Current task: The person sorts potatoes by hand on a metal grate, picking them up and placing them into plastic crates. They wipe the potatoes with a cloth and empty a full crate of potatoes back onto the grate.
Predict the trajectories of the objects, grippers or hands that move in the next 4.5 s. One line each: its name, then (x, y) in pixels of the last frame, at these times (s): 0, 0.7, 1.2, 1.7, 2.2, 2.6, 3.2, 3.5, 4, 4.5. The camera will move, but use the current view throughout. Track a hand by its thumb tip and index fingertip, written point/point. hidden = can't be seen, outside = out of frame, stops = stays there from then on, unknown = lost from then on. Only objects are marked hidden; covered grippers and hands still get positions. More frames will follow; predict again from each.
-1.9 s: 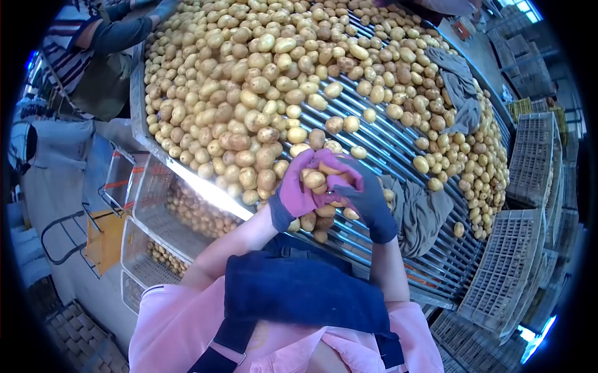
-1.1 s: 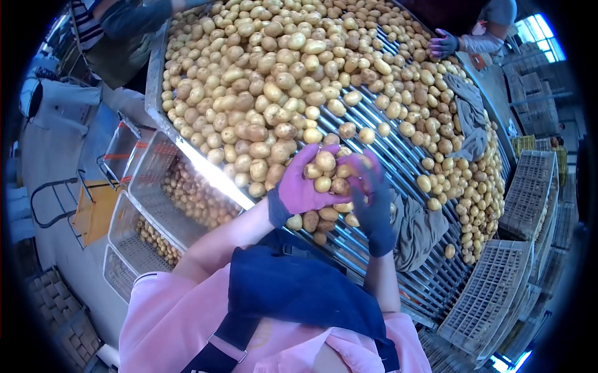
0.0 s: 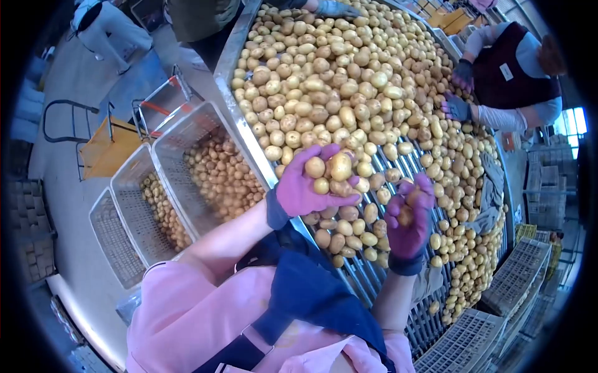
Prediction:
handful of potatoes: (331, 174) (327, 187) (313, 183) (140, 107) hidden hidden hidden hidden hidden hidden
pair of yellow potatoes: hidden hidden (368, 203) (381, 204) (358, 183) (165, 168) hidden hidden hidden hidden
left hand: (313, 151)/(337, 147) (317, 158)/(342, 160) (301, 159)/(325, 156) (147, 104)/(166, 98) (323, 164)/(342, 166) (169, 165)/(175, 160) (437, 239)/(446, 234) (461, 296)/(460, 292) (326, 154)/(327, 139) (305, 158)/(304, 136)
right hand: (426, 200)/(418, 175) (392, 203)/(387, 194) (358, 201)/(358, 182) (413, 197)/(390, 180) (378, 189)/(359, 165) (352, 220)/(357, 201) (371, 239)/(376, 230) (383, 258)/(392, 250) (377, 232)/(387, 220) (349, 164)/(370, 145)

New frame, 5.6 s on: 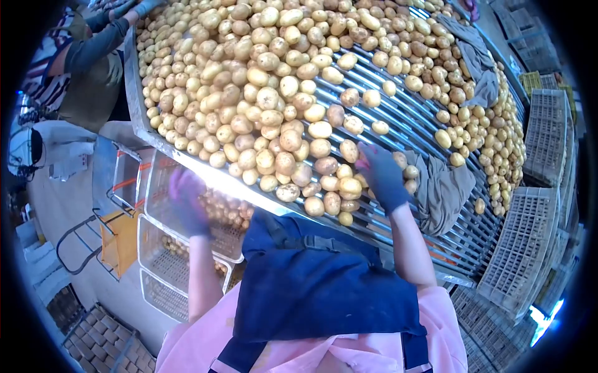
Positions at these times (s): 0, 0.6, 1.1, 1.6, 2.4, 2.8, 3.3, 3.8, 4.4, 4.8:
grey wiping cloth: (439, 191) (439, 191) (439, 191) (460, 192) (478, 164) (406, 87) (497, 185) (476, 236) (474, 184) (427, 114)
tan potato: hidden (285, 194) (180, 217) hidden hidden hidden hidden hidden hidden hidden
left hand: (184, 180)/(178, 171) (286, 167)/(292, 151) (183, 213)/(178, 201) (309, 183)/(312, 157) (246, 147)/(231, 125) (245, 148)/(234, 124) (257, 151)/(237, 127) (338, 212)/(344, 182) (358, 206)/(362, 181) (357, 204)/(358, 182)
right hand: (362, 163)/(362, 148) (328, 173)/(333, 154) (353, 165)/(361, 136) (430, 193)/(450, 183) (461, 119)/(465, 118) (389, 95)/(393, 90) (507, 198)/(505, 173) (483, 234)/(485, 237) (478, 176)/(480, 177) (441, 100)/(439, 90)

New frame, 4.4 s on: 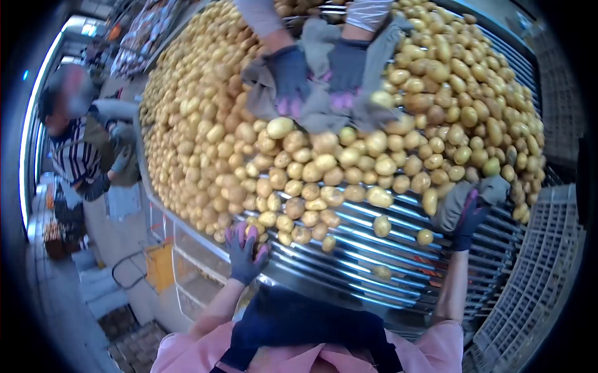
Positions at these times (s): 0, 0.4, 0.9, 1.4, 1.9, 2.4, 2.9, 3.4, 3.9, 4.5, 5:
grey wiping cloth: (467, 200) (297, 155) (326, 227) (220, 106) (198, 88) (276, 192) (247, 192) stops
oblong yellow potato: hidden hidden hidden hidden hidden hidden hidden hidden hidden (160, 270) (175, 304)
small round potato: hidden hidden hidden hidden hidden hidden hidden (231, 113) (187, 182) (156, 248) (179, 288)
left hand: (266, 248)/(255, 229) (259, 247)/(248, 229) (243, 239)/(226, 218) (211, 176)/(207, 170) (203, 91)/(199, 83) (209, 221)/(202, 200) (212, 212)/(206, 194) (201, 213)/(196, 202) (204, 211)/(201, 204) (161, 262)/(158, 256) (178, 287)/(177, 285)
right hand: (470, 190)/(477, 188) (303, 131)/(309, 115) (316, 257)/(331, 232) (235, 116)/(217, 101) (206, 114)/(203, 97) (281, 225)/(289, 203) (208, 118)/(209, 110) (227, 114)/(223, 105) (218, 110)/(211, 94) (145, 242)/(149, 237) (150, 285)/(146, 270)

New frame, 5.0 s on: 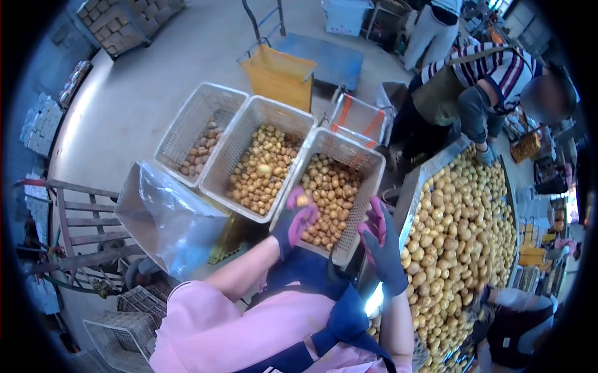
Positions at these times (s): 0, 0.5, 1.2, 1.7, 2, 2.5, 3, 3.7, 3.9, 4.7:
grey wiping cloth: (420, 354) (420, 354) (410, 357) outside outside stops
small round potato: (302, 200) (289, 155) hidden hidden hidden hidden hidden hidden hidden hidden
left hand: (310, 208)/(305, 192) (323, 157)/(321, 142) (378, 318)/(399, 313) (379, 335)/(398, 335) (383, 336)/(399, 336) (383, 341)/(398, 334) (395, 354)/(399, 347) (319, 187)/(327, 189) (382, 292)/(386, 286) (398, 297)/(408, 295)
right hand: (362, 229)/(374, 201) (395, 297)/(408, 289) (412, 340)/(419, 346) outside outside outside outside (381, 367)/(384, 365) (379, 372)/(389, 368) outside

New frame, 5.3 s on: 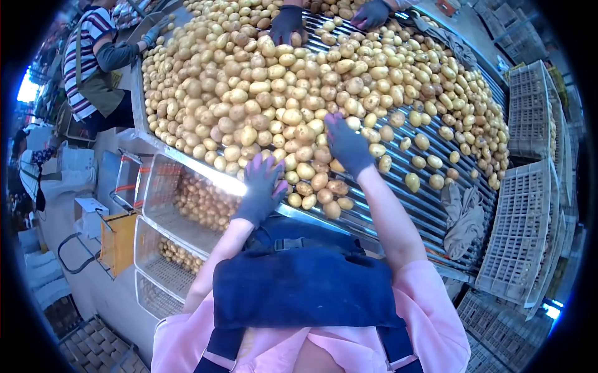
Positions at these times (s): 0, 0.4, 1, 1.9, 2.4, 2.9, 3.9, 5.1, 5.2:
left hand: (285, 186)/(284, 161) (283, 181)/(282, 168) (281, 186)/(280, 172) (307, 169)/(308, 156) (292, 173)/(294, 162) (286, 128)/(293, 126) (180, 243)/(184, 230) unknown
right hand: (336, 134)/(332, 119) (361, 162)/(357, 152) (325, 112)/(324, 109) (320, 101)/(319, 103) (315, 127)/(320, 118) (331, 75)/(330, 62) (105, 174)/(99, 140) unknown

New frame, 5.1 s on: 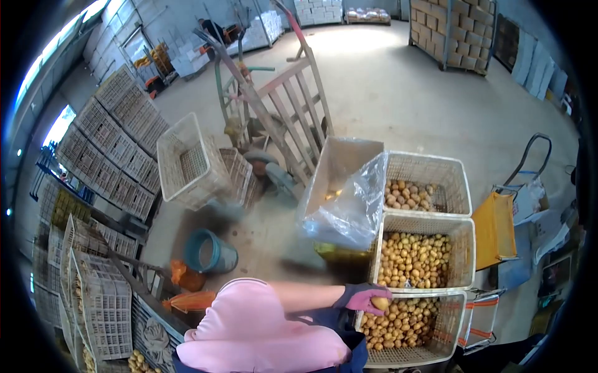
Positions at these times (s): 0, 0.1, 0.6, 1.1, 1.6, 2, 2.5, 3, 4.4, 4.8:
grey wiping cloth: (157, 339) (157, 339) (157, 339) (157, 339) (157, 339) (157, 339) (157, 351) stops

